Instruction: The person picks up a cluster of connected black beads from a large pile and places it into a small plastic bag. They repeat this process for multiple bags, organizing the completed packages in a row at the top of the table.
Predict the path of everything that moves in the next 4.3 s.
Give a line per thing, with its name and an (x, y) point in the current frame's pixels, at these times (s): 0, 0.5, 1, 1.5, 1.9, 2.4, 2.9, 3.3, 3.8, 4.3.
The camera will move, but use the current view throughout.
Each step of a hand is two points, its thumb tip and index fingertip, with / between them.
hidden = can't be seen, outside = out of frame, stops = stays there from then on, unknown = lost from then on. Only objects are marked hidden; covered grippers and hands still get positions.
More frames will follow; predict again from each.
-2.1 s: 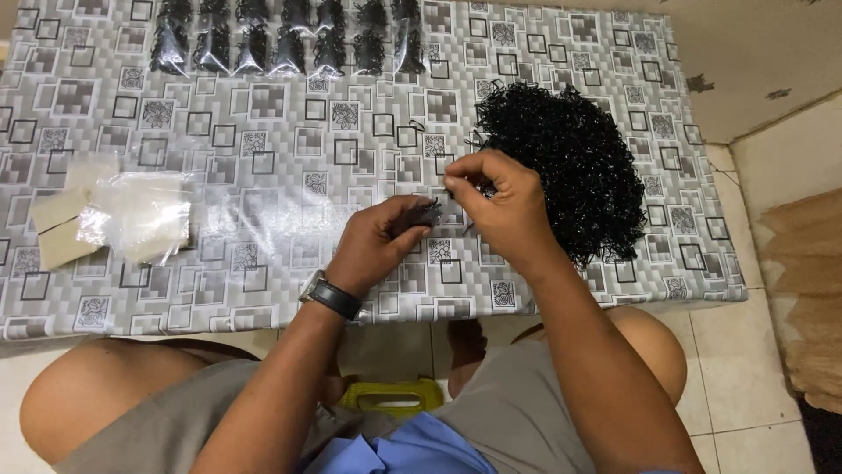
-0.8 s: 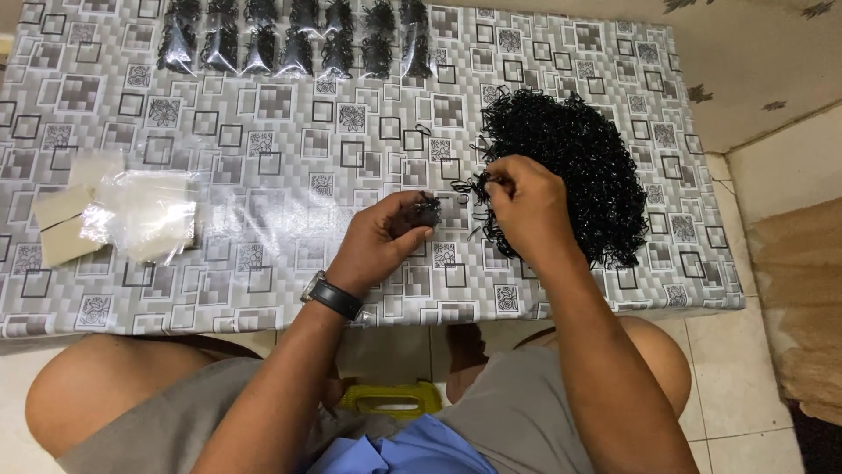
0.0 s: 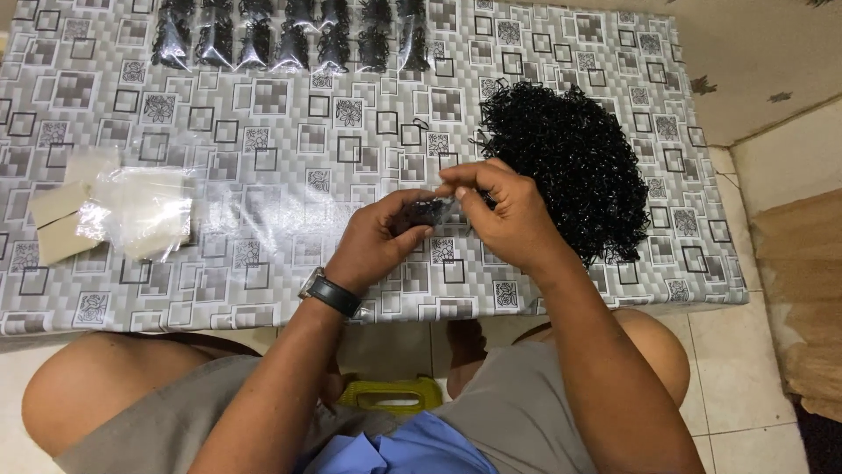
small clear plastic bag: (421, 212) (413, 212) (405, 209) (412, 212) (416, 217) (417, 216) (417, 214) (416, 214) (399, 204) (393, 203)
small cluster of black beads: hidden hidden (465, 184) (463, 178) (433, 206) hidden hidden hidden hidden hidden
left hand: (428, 230)/(432, 190) (426, 223)/(426, 191) (423, 225)/(419, 191) (424, 230)/(423, 191) (426, 236)/(431, 200) (429, 232)/(433, 193) (425, 230)/(429, 191) (429, 232)/(432, 191) (407, 208)/(407, 185) (404, 207)/(402, 190)
right hand: (461, 193)/(441, 179) (454, 199)/(426, 173) (483, 188)/(475, 175) (481, 190)/(474, 166) (434, 201)/(431, 179) (452, 204)/(426, 184) (462, 193)/(439, 164) (460, 198)/(436, 176) (437, 210)/(431, 183) (435, 216)/(423, 189)

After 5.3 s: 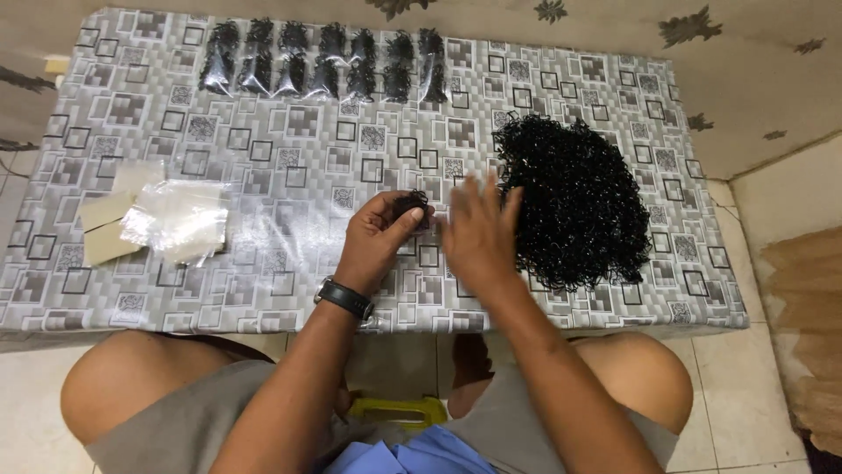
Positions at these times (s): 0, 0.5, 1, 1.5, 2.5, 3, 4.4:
small clear plastic bag: (408, 208) (265, 123) (211, 98) stops
left hand: (423, 212)/(418, 195) (288, 134)/(262, 98) (222, 114)/(186, 76) (229, 126)/(194, 85) (226, 251)/(204, 219) (208, 241)/(203, 233) (112, 216)/(113, 211)
right hand: (438, 222)/(451, 197) (420, 227)/(432, 201) (420, 224)/(431, 201) (421, 222)/(431, 199) (403, 254)/(402, 233) (526, 233)/(530, 218) (533, 209)/(541, 195)

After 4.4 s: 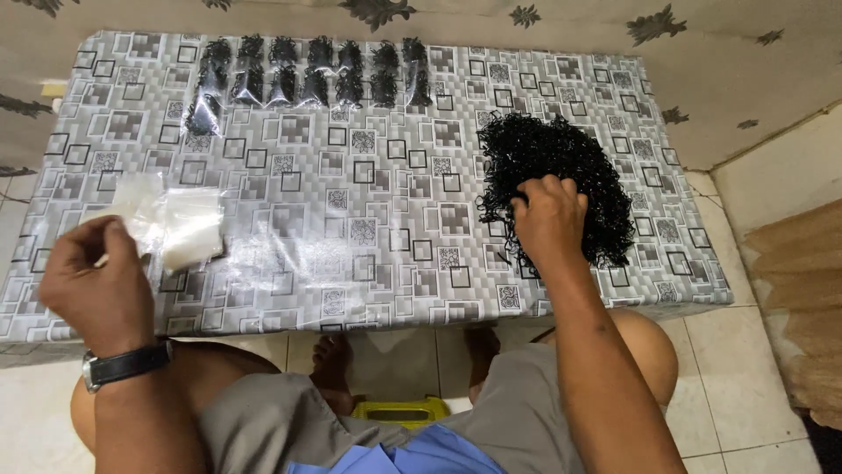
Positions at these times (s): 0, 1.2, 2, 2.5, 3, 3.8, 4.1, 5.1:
small clear plastic bag: (125, 237) (327, 197) (330, 198) (329, 200) (329, 199) (423, 236) (437, 232) (436, 236)
left hand: (111, 227)/(112, 222) (321, 184)/(324, 179) (322, 185)/(326, 179) (323, 187)/(327, 181) (322, 187)/(326, 181) (421, 217)/(418, 213) (437, 239)/(422, 201) (427, 238)/(424, 215)
right hand: (515, 202)/(522, 189) (531, 205)/(545, 181) (554, 225)/(554, 208) (533, 270)/(527, 269) (526, 248)/(505, 240) (434, 231)/(435, 225) (444, 222)/(443, 222) (449, 225)/(452, 222)

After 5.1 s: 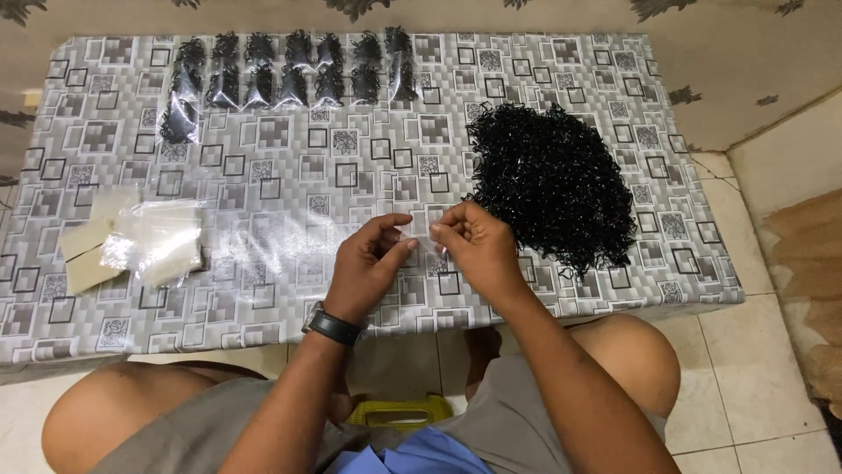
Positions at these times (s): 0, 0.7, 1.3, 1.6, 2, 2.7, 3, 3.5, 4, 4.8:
small clear plastic bag: (421, 241) (408, 237) (411, 225) (418, 237) (414, 236) (393, 218) (399, 222) (400, 225) (394, 217) (381, 199)
small cluster of black beads: hidden hidden hidden hidden hidden hidden (471, 185) (431, 207) (412, 209) hidden
left hand: (411, 243)/(407, 219) (390, 234)/(368, 185) (407, 253)/(387, 190) (422, 258)/(424, 211) (420, 254)/(420, 210) (406, 230)/(388, 189) (414, 234)/(397, 192) (418, 237)/(404, 196) (415, 231)/(403, 190) (404, 208)/(384, 172)
right hand: (435, 229)/(438, 225) (421, 240)/(414, 230) (427, 237)/(402, 219) (421, 249)/(401, 227) (424, 250)/(406, 226) (516, 192)/(520, 182) (475, 183)/(476, 172) (437, 207)/(430, 198) (455, 186)/(439, 177) (535, 184)/(532, 172)

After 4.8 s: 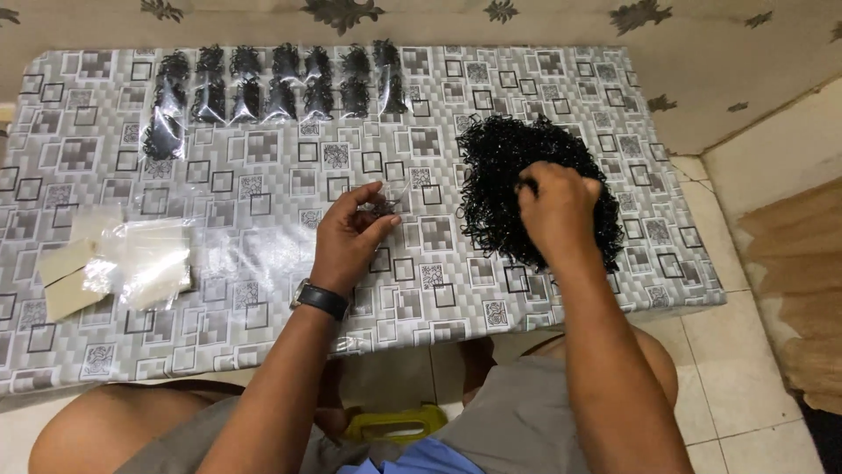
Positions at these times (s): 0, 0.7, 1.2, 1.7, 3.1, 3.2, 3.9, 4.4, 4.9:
left hand: (398, 221)/(377, 185) (395, 218)/(377, 185) (398, 218)/(378, 182) (394, 216)/(375, 183) (396, 218)/(379, 186) (395, 218)/(380, 186) (407, 226)/(393, 188) stops
right hand: (526, 194)/(523, 182) (515, 189)/(518, 170) (539, 214)/(523, 195) (507, 232)/(481, 209) (528, 195)/(526, 182) (531, 188)/(530, 174) (422, 198)/(414, 188) (429, 192)/(412, 182) (445, 180)/(433, 173)

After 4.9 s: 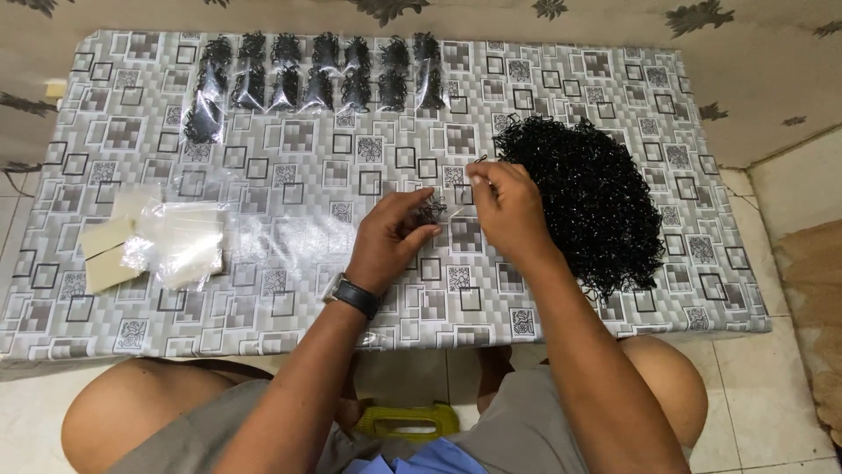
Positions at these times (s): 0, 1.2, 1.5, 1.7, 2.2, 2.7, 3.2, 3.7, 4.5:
small cluster of black beads: hidden (509, 186) (458, 200) (452, 201) (449, 206) hidden hidden hidden hidden
left hand: (437, 230)/(429, 188) (435, 227)/(425, 184) (437, 232)/(429, 187) (436, 228)/(426, 185) (437, 230)/(427, 186) (429, 225)/(413, 179) stops
right hand: (479, 182)/(467, 174) (516, 182)/(518, 173) (456, 186)/(465, 180) (458, 186)/(457, 179) (474, 195)/(461, 160) (448, 243)/(449, 213) (464, 197)/(473, 172) (565, 215)/(565, 191) (477, 210)/(479, 197)

